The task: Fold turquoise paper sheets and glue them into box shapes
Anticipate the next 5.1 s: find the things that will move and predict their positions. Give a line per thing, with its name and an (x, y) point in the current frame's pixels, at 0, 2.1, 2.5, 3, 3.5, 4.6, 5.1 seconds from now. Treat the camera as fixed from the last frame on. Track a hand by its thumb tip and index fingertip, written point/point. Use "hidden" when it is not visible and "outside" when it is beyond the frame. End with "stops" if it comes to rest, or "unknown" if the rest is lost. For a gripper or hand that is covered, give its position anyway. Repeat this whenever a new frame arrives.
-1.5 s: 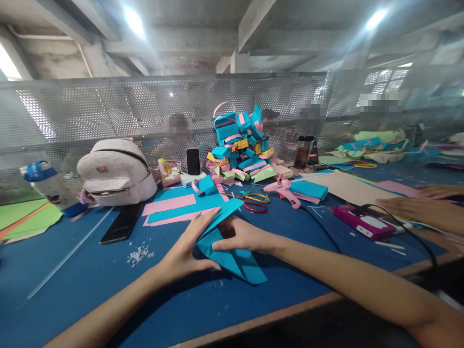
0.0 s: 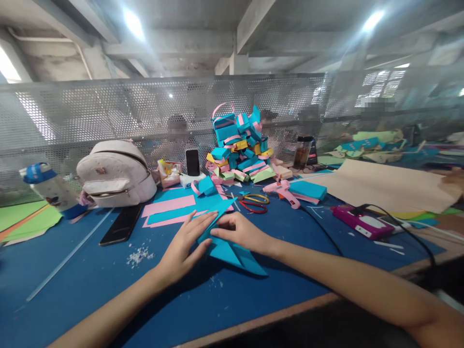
creased turquoise paper sheet: (221, 242) (211, 250) (211, 254) (210, 258) (208, 259) (192, 260) (163, 238)
right hand: (210, 232)/(214, 238) (224, 222)/(240, 225) (220, 227)/(229, 229) (219, 230)/(224, 227) (204, 229)/(205, 226) (198, 220)/(205, 220) (215, 234)/(200, 230)

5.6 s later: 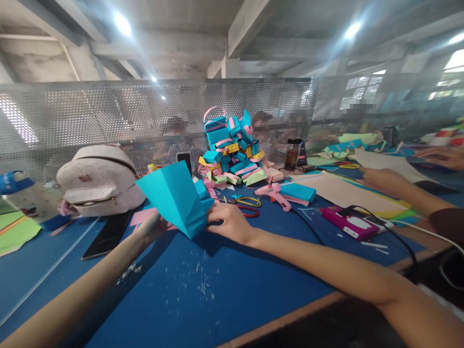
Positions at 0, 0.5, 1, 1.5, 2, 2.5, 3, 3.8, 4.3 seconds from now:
creased turquoise paper sheet: (180, 200) (185, 204) (186, 208) (185, 207) (181, 211) (188, 209) (194, 208) (192, 205) (182, 211)
right hand: (204, 228)/(205, 231) (206, 230)/(206, 231) (199, 246)/(207, 246) (200, 246)/(205, 247) (200, 241)/(201, 240) (203, 230)/(204, 232) (202, 231)/(202, 234) (203, 232)/(203, 234) (202, 236)/(200, 237)

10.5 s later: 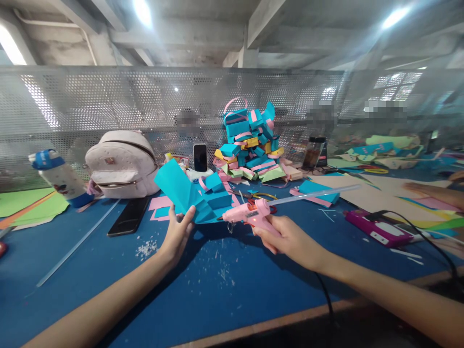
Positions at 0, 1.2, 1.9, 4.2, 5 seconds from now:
creased turquoise paper sheet: (193, 198) (191, 196) (195, 199) (210, 197) (208, 197)
pink hot glue gun: (252, 216) (252, 206) hidden (301, 192) (301, 192)
left hand: (193, 205)/(178, 197) (191, 204)/(178, 196) (192, 204)/(179, 197) (200, 209)/(195, 195) (212, 228)/(214, 224)
right hand: (253, 228)/(272, 248) (252, 219)/(251, 225) unknown

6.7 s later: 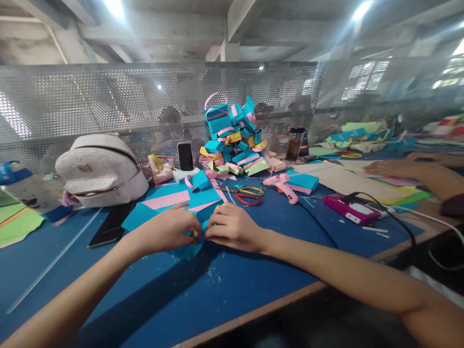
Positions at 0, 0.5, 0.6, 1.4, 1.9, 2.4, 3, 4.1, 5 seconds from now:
creased turquoise paper sheet: (185, 242) (185, 243) (185, 243) (187, 244) (187, 244) (186, 245) (193, 203) (202, 201) (213, 208)
left hand: (193, 238)/(200, 242) (196, 244)/(202, 247) (196, 245)/(202, 247) (197, 245)/(202, 247) (196, 244)/(203, 246) (196, 244)/(202, 249) (200, 220)/(196, 211) (194, 225)/(184, 211) (206, 239)/(195, 236)
right hand: (206, 238)/(206, 236) (206, 240)/(205, 238) (206, 241)/(205, 239) (205, 242)/(206, 240) (205, 242)/(206, 239) (205, 242)/(205, 240) (211, 222)/(211, 222) (209, 236)/(209, 229) (209, 238)/(202, 227)

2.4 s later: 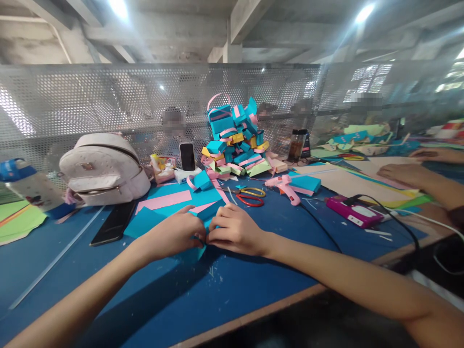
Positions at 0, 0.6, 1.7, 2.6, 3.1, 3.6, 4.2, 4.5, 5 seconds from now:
creased turquoise paper sheet: (188, 244) (196, 202) (204, 200) (215, 208) (215, 208) (216, 208) (219, 206) (221, 207) (227, 210)
left hand: (199, 243)/(204, 248) (203, 219)/(200, 210) (196, 224)/(187, 210) (209, 238)/(197, 235) (209, 239)/(197, 236) (207, 237)/(198, 237) (205, 234)/(202, 234) (205, 235)/(203, 237) (208, 239)/(203, 237)
right hand: (208, 242)/(207, 239) (214, 222)/(214, 221) (212, 235)/(211, 229) (212, 237)/(205, 227) (211, 239)/(206, 227) (212, 240)/(204, 218) (211, 235)/(206, 220) (212, 236)/(208, 225) (212, 236)/(214, 235)

